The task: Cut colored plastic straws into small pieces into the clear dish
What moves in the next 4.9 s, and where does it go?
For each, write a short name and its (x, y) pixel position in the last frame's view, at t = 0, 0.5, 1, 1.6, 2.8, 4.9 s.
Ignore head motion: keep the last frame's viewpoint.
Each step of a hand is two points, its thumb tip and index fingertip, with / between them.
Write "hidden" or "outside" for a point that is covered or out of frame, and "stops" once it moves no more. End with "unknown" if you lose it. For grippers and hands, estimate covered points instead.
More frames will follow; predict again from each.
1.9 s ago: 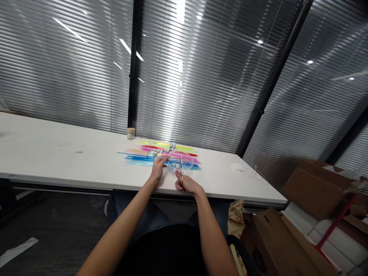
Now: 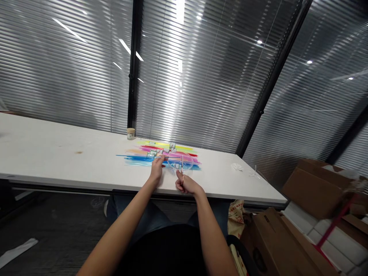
copper-handled scissors: (182, 171) (182, 171) (181, 171) (181, 172) (184, 178) (183, 172)
right hand: (174, 170)/(182, 189) (173, 171)/(182, 190) (173, 171)/(182, 190) (173, 171)/(182, 190) (174, 183)/(178, 187) (179, 167)/(181, 185)

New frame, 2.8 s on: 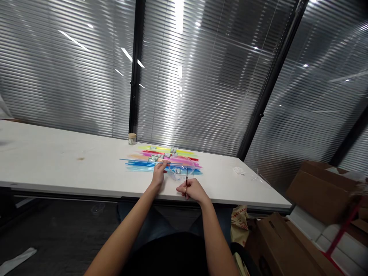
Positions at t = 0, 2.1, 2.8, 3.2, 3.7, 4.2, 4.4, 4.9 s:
right hand: (176, 189)/(180, 192) (181, 172)/(183, 191) (181, 172)/(183, 191) (180, 172)/(184, 191) stops

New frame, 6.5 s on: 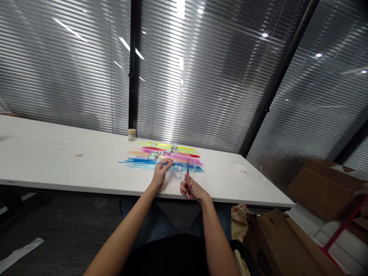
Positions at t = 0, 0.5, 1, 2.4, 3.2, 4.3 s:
right hand: (185, 172)/(184, 191) (186, 174)/(185, 193) (187, 170)/(185, 187) (177, 189)/(185, 192) (177, 174)/(184, 193) (179, 171)/(187, 191)

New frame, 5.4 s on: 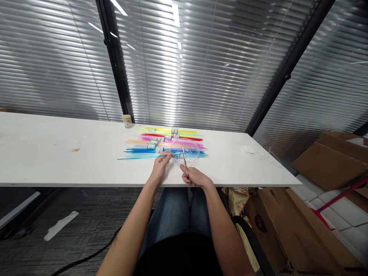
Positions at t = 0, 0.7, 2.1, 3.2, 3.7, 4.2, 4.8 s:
left hand: (171, 154)/(174, 157) (171, 153)/(174, 157) (173, 156)/(175, 157) (174, 156)/(175, 158) (167, 152)/(166, 156) stops

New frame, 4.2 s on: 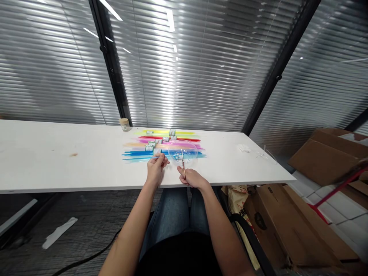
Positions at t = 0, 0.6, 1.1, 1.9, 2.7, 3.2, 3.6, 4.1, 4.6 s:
copper-handled scissors: (183, 166) (183, 167) (183, 167) (185, 168) (195, 172) (197, 169) (190, 149) (197, 158) (195, 169)
right hand: (176, 167)/(187, 182) (176, 170)/(187, 182) (175, 168)/(187, 182) (178, 170)/(188, 182) (199, 173)/(198, 178) (199, 170)/(196, 173) (192, 154)/(192, 156) (194, 164)/(196, 167) (188, 171)/(194, 181)

